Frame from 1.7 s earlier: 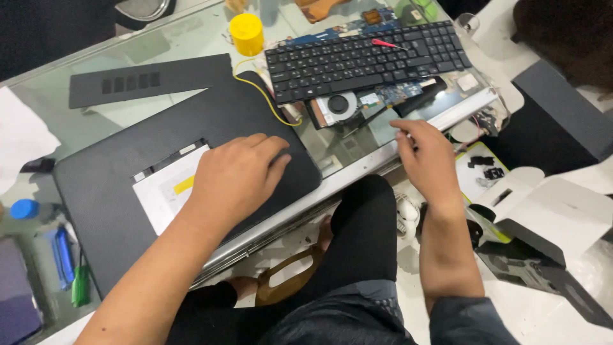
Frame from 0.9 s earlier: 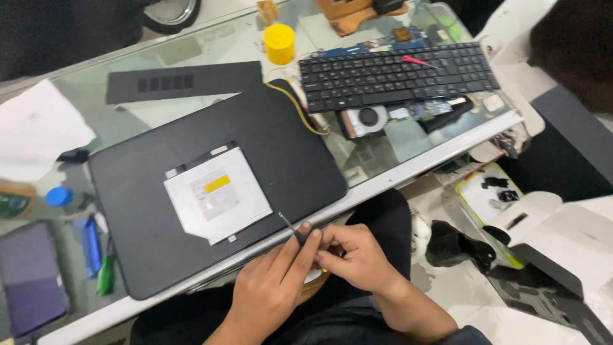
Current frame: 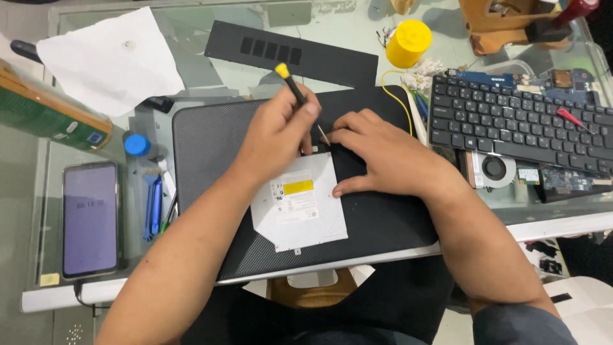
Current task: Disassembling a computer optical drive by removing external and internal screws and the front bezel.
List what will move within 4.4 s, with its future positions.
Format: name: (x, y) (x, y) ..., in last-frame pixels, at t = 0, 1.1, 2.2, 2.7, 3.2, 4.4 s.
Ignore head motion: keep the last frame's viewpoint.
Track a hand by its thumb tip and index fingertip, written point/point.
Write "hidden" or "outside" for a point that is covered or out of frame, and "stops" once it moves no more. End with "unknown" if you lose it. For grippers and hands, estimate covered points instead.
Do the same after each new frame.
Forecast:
silver optical drive: (300, 203) (307, 207) (295, 245) (298, 180) (304, 181) (304, 184)
black screwdriver with yellow cap: (300, 98) (333, 139) (252, 189) (308, 174) (303, 98) (313, 100)
left hand: (310, 104)/(317, 111) (336, 149)/(330, 152) (281, 175)/(290, 185) (304, 195)/(316, 151) (313, 112)/(318, 108) (320, 117)/(307, 125)
right hand: (332, 197)/(330, 143) (333, 196)/(338, 148) (346, 151)/(328, 146) (331, 184)/(318, 124) (324, 195)/(318, 109) (327, 170)/(321, 105)

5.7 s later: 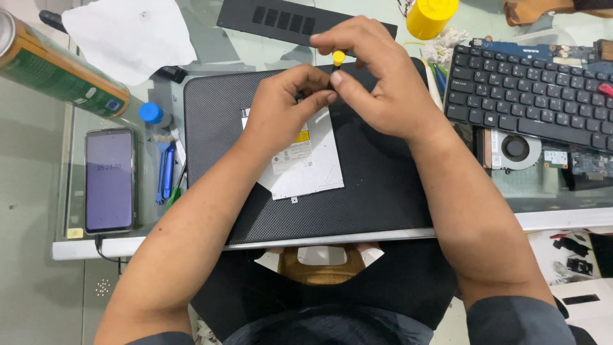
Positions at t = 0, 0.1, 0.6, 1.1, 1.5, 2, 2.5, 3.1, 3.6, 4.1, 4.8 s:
silver optical drive: (300, 155) (300, 155) (300, 155) (300, 155) (300, 155) (300, 155) (300, 155) (300, 155) (300, 155) (300, 155) (287, 152)
black screwdriver with yellow cap: (336, 69) (336, 70) (336, 67) (334, 64) (337, 68) (342, 68) (336, 62) (334, 65) (285, 47) (278, 45) (193, 121)
left hand: (335, 94)/(330, 93) (340, 95)/(316, 96) (339, 88)/(325, 93) (330, 86)/(336, 62) (338, 87)/(335, 75) (347, 92)/(334, 81) (338, 82)/(329, 74) (333, 85)/(332, 72) (299, 47)/(285, 66) (290, 44)/(274, 62) (205, 131)/(210, 120)
right hand: (340, 76)/(314, 44) (319, 76)/(326, 49) (344, 67)/(316, 32) (337, 65)/(319, 27) (333, 67)/(324, 50) (326, 71)/(346, 52) (327, 64)/(340, 54) (333, 72)/(310, 35) (324, 104)/(335, 104) (348, 93)/(348, 97) (311, 173)/(282, 137)

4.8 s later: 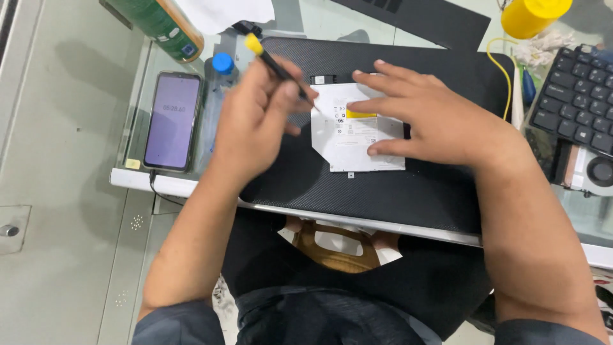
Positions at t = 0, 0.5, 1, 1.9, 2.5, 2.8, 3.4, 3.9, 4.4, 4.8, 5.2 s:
silver optical drive: (356, 126) (357, 125) (358, 125) (362, 114) stops
black screwdriver with yellow cap: (281, 73) (322, 138) (321, 139) (338, 147) (331, 165) (334, 158) (334, 150) (329, 152) (336, 147) (344, 141) (365, 88)
left hand: (291, 85)/(296, 75) (326, 151)/(320, 149) (323, 152)/(323, 146) (346, 160)/(320, 160) (325, 157)/(346, 152) (354, 160)/(339, 153) (352, 159)/(347, 123) (345, 164)/(352, 124) (335, 159)/(351, 129) (359, 152)/(327, 151) (309, 166)/(319, 160)
right hand: (373, 153)/(350, 111) (372, 169)/(348, 115) (371, 168)/(347, 116) (345, 181)/(332, 137) (342, 156)/(336, 162) (327, 168)/(336, 160) (335, 167)/(326, 157) (335, 163)/(325, 158) (336, 164)/(328, 162) (341, 159)/(343, 152) (369, 108)/(349, 90)

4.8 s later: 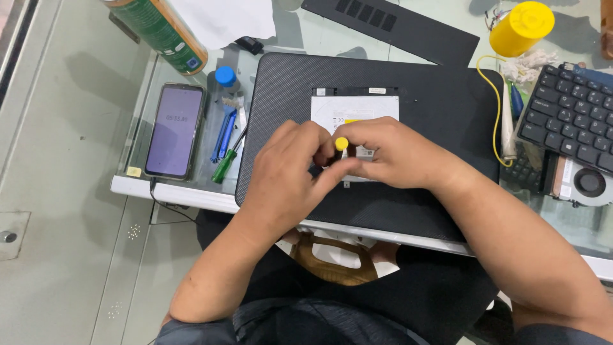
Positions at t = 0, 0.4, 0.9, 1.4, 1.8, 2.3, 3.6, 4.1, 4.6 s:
silver optical drive: (355, 117) (355, 117) (355, 117) (355, 117) (355, 117) (355, 117) (326, 178) stops
black screwdriver with yellow cap: (339, 150) (359, 100) (355, 122) (479, 25) (443, 35) (326, 153) (296, 235) stops
left hand: (354, 161)/(322, 159) (305, 174)/(315, 169) (324, 177)/(327, 175) (406, 131)/(398, 132) (407, 88)/(410, 102) (332, 155)/(351, 122) (295, 244)/(294, 226) (297, 242)/(296, 232) (297, 237)/(295, 232)
right hand: (336, 167)/(339, 161) (363, 119)/(344, 102) (364, 124)/(351, 116) (470, 34)/(461, 2) (453, 51)/(438, 28) (362, 155)/(346, 134) (336, 203)/(313, 168) (338, 205)/(314, 169) (339, 207)/(316, 168)

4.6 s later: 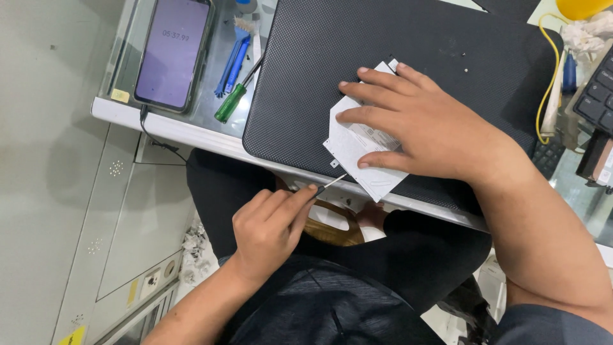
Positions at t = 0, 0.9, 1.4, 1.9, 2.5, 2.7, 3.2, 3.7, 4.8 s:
silver optical drive: (366, 134) (371, 127) (370, 127) (370, 128) (370, 129) (371, 128) (373, 126) (375, 121) (383, 111)
black screwdriver with yellow cap: (317, 192) (312, 199) (312, 201) (315, 201) (315, 199) (324, 193) (327, 191) (327, 184) (319, 177)
left hand: (311, 194)/(312, 188) (322, 203)/(310, 200) (320, 205)/(306, 203) (323, 207)/(308, 203) (326, 202)/(311, 202) (319, 191)/(315, 208) (324, 189)/(315, 209) (322, 184)/(309, 203) (319, 183)/(320, 172)
right hand: (362, 167)/(342, 119) (363, 159)/(331, 126) (363, 162)/(330, 130) (363, 162)/(330, 131) (364, 162)/(331, 131) (364, 162)/(331, 131) (367, 158)/(333, 128) (368, 153)/(335, 123) (375, 144)/(344, 114)

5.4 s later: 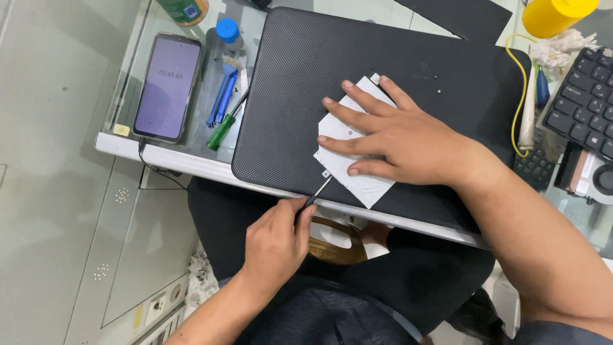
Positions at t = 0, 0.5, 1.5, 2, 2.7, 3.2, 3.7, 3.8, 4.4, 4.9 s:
silver optical drive: (356, 138) (357, 138) (357, 137) (359, 138) (358, 139) (359, 138) (360, 137) (360, 137) (375, 118) (376, 116)
black screwdriver with yellow cap: (308, 202) (306, 203) (309, 204) (309, 204) (308, 205) (308, 204) (309, 203) (309, 201) (326, 151) (335, 155)
left hand: (310, 207)/(302, 208) (313, 209)/(299, 207) (318, 211)/(300, 207) (321, 211)/(298, 204) (312, 207)/(302, 211) (314, 206)/(301, 204) (318, 205)/(302, 204) (318, 203)/(300, 210) (335, 153)/(328, 139) (336, 149)/(331, 146)
right hand: (352, 169)/(321, 144) (352, 169)/(322, 145) (353, 168)/(323, 144) (355, 168)/(324, 145) (353, 168)/(324, 146) (356, 168)/(325, 144) (356, 167)/(325, 144) (357, 166)/(326, 144) (366, 140)/(342, 108) (366, 140)/(343, 107)

